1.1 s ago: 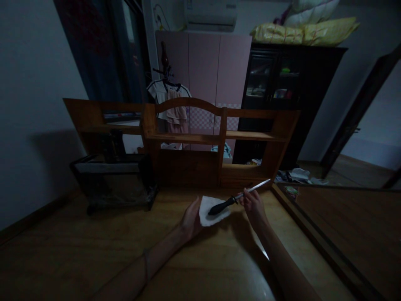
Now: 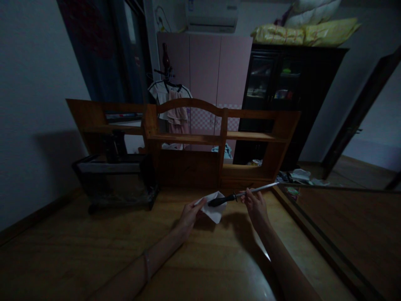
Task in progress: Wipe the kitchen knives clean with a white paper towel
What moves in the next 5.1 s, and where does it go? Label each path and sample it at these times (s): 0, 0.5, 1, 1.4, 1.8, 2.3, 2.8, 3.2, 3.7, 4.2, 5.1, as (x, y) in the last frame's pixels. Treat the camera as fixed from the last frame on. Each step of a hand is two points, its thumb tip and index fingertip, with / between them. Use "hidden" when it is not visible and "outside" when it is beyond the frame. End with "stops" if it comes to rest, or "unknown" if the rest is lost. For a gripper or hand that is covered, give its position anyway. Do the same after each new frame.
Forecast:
black-handled sharpening steel: (241, 195) (233, 200) (237, 198) (242, 196) (229, 204) (240, 197) (226, 201) (227, 202) (233, 200) stops
white paper towel: (213, 207) (218, 217) (214, 212) (208, 208) (214, 213) (204, 205) (214, 211) (217, 212) (216, 213) (215, 212) (213, 211)
left hand: (206, 199)/(209, 199) (218, 212)/(222, 203) (209, 202)/(214, 205) (204, 199)/(210, 200) (208, 205)/(216, 206) (200, 201)/(207, 198) (206, 202)/(214, 200) (207, 204)/(216, 203) (209, 205)/(216, 204) (206, 203)/(215, 200) (206, 202)/(214, 199)
right hand: (248, 191)/(250, 191) (237, 195)/(238, 196) (244, 193)/(246, 195) (249, 191)/(251, 194) (236, 197)/(237, 196) (247, 192)/(249, 193) (234, 197)/(235, 194) (235, 197)/(236, 196) (239, 194)/(242, 195) (239, 195)/(242, 193) (239, 195)/(244, 190)

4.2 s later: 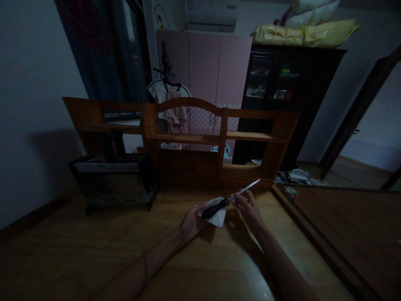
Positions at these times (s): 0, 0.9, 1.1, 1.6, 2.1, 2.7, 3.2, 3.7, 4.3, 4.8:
black-handled sharpening steel: (231, 199) (232, 198) (232, 197) (236, 197) (233, 199) (236, 201) (231, 203) (243, 196) (238, 200) (242, 198)
white paper towel: (214, 212) (212, 211) (213, 211) (212, 207) (201, 198) (218, 214) (217, 215) (204, 199) (225, 211) (215, 202)
left hand: (206, 203)/(214, 200) (205, 202)/(213, 199) (206, 201)/(214, 199) (206, 201)/(213, 199) (198, 195)/(202, 200) (215, 211)/(222, 211) (208, 203)/(213, 205) (201, 197)/(203, 206) (208, 225)/(226, 212) (210, 209)/(216, 203)
right hand: (239, 195)/(242, 193) (239, 195)/(244, 190) (239, 194)/(245, 192) (242, 193)/(250, 191) (239, 195)/(244, 194) (242, 193)/(247, 194) (238, 195)/(241, 195) (247, 192)/(252, 193) (240, 194)/(244, 195) (245, 193)/(251, 194)

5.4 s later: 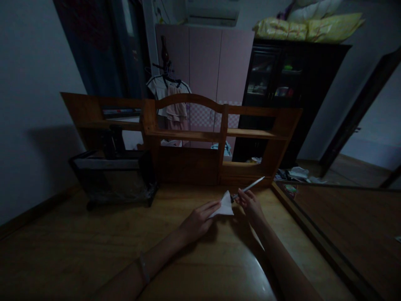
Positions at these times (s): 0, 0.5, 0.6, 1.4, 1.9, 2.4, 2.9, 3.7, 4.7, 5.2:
black-handled sharpening steel: (237, 196) (238, 196) (233, 198) (222, 208) (221, 214) (221, 212) (222, 214) (222, 211) stops
white paper towel: (224, 207) (219, 199) (218, 196) (218, 218) (219, 220) (218, 215) (220, 217) (220, 218) (220, 213) (215, 206)
left hand: (213, 217)/(224, 206) (214, 208)/(220, 201) (213, 204)/(219, 200) (219, 216)/(215, 211) (218, 214)/(216, 215) (216, 210)/(214, 212) (218, 212)/(216, 211) (218, 212)/(217, 212) (217, 211)/(217, 208) (213, 204)/(215, 204)
right hand: (240, 191)/(241, 193) (243, 190)/(245, 193) (238, 192)/(238, 193) (226, 201)/(227, 199) (226, 203)/(226, 201) (227, 201)/(228, 198) stops

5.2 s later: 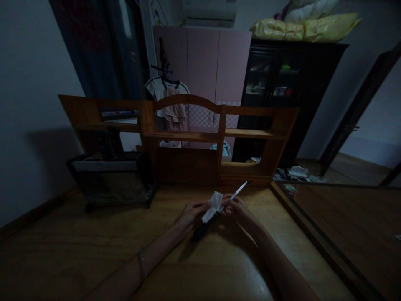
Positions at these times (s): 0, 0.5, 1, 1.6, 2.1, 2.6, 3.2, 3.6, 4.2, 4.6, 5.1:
white paper towel: (213, 207) (208, 199) (215, 212) (212, 207) (216, 215) (216, 215) (214, 214) (219, 218) (219, 214) (214, 206) (215, 211)
left hand: (211, 205)/(214, 204) (204, 200)/(207, 199) (213, 209)/(215, 209) (210, 206)/(213, 206) (213, 211)/(215, 209) (215, 210)/(215, 209) (214, 209)/(214, 208) (217, 213)/(216, 211) (217, 213)/(217, 211) (211, 208)/(214, 204) (214, 208)/(214, 208)

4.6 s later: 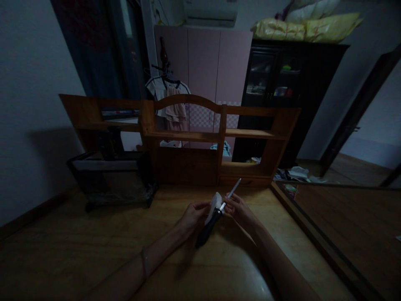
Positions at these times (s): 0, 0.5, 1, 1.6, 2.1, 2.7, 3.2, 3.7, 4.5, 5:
white paper towel: (214, 207) (215, 211) (213, 209) (216, 206) (214, 204) (215, 204) (208, 199) (212, 200) stops

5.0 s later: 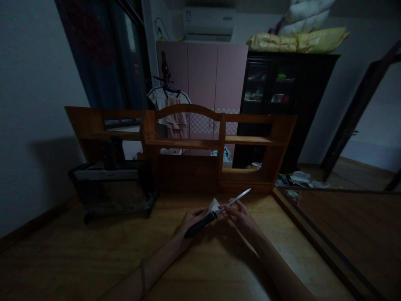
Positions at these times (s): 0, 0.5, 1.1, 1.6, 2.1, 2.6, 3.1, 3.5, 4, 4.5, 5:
black-handled sharpening steel: (218, 212) (217, 215) (218, 214) (217, 215) (217, 214) (218, 213) (221, 215) (220, 218) (220, 216) (222, 220) (220, 220)
white paper towel: (214, 207) (215, 211) (214, 210) (215, 211) (214, 210) (215, 209) (215, 211) (217, 215) (218, 212) (217, 219) (216, 220)
left hand: (209, 211)/(213, 210) (211, 213)/(216, 212) (213, 216)/(218, 213) (212, 214)/(216, 213) (213, 216)/(217, 213) (212, 213)/(216, 211) (213, 215)/(218, 213) (214, 216)/(217, 215) stops

